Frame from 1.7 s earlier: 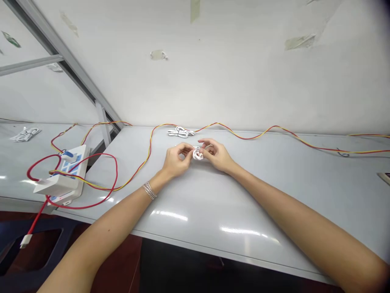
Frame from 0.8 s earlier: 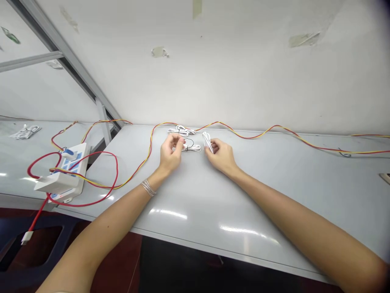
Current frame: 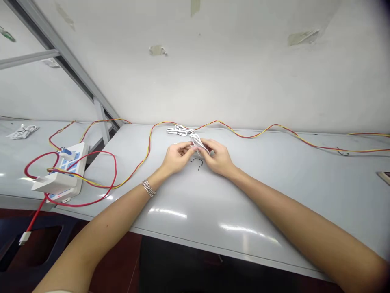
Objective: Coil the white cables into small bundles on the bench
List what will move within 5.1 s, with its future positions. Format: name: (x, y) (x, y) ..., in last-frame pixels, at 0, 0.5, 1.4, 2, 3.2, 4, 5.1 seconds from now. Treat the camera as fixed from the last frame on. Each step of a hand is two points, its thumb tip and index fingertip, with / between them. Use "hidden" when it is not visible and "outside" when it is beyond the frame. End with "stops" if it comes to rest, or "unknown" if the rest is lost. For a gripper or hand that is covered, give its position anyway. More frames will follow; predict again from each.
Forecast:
white coiled cable: (198, 142) (189, 146) (188, 152) (192, 152) (197, 149) (196, 147) (199, 143)
left hand: (198, 148)/(198, 146) (191, 142)/(191, 143) (190, 144)/(184, 141) (193, 144)/(192, 142) (198, 152)/(197, 151) (198, 157)/(197, 144) (196, 153)/(195, 147)
right hand: (200, 149)/(195, 141) (197, 154)/(190, 144) (197, 160)/(194, 157) (202, 146)/(198, 145) (198, 151)/(198, 143) (197, 147)/(198, 147) (198, 153)/(196, 152)

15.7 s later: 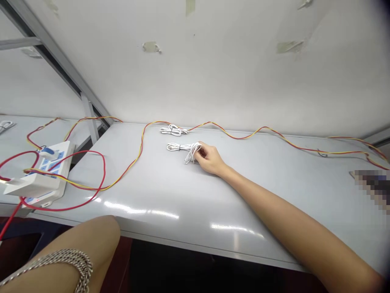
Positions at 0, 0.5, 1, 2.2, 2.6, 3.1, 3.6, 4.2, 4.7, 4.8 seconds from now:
black twist tie: hidden hidden hidden (200, 143) (197, 146) (198, 142) (190, 149) stops
right hand: (195, 153)/(194, 155) (195, 153)/(195, 154) (192, 152)/(193, 151) (204, 143)/(199, 143) (201, 143)/(198, 143) (197, 143)/(201, 143) (192, 149)/(195, 149) (191, 149)/(196, 151) stops

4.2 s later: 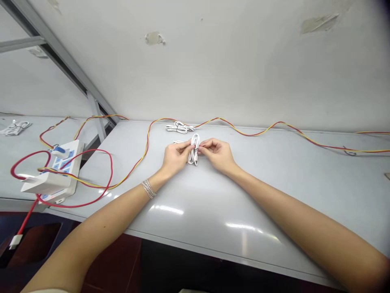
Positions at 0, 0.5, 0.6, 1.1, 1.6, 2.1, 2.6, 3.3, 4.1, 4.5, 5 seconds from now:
white coiled cable: (194, 150) (196, 150) (195, 149) (198, 148) (199, 148) (196, 148) (197, 148) (200, 156) (197, 155) (196, 157) (194, 156)
left hand: (196, 146)/(195, 141) (199, 149)/(200, 143) (197, 147)/(197, 141) (199, 151)/(201, 141) (198, 153)/(203, 144) (197, 145)/(197, 142) (197, 145)/(196, 142) (200, 156)/(202, 156) (198, 153)/(196, 152) (198, 154)/(196, 153) (197, 149)/(194, 151)
right hand: (198, 148)/(204, 150) (199, 147)/(204, 149) (200, 147)/(206, 149) (199, 147)/(206, 150) (197, 150)/(205, 152) (198, 149)/(207, 151) (201, 149)/(210, 148) (199, 153)/(200, 151) (198, 153)/(195, 150) (198, 152)/(194, 150) (196, 155)/(195, 152)

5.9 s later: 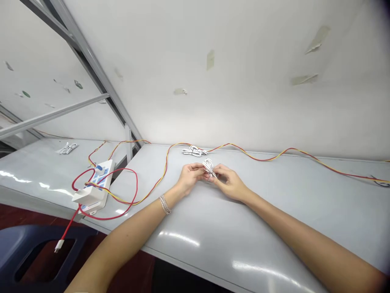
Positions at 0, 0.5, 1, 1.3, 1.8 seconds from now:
white coiled cable: (209, 168) (216, 174) (220, 177) (220, 169) (227, 158)
black twist tie: (210, 169) (212, 171) (215, 173) (218, 167) (227, 158)
left hand: (210, 170)/(208, 170) (209, 172)/(210, 171) (209, 173)/(214, 174) (205, 167)/(206, 163) (201, 168)/(203, 166)
right hand: (210, 176)/(209, 176) (215, 171)/(208, 166) (214, 170)/(223, 184) (218, 164)/(223, 178) (223, 157)/(222, 164)

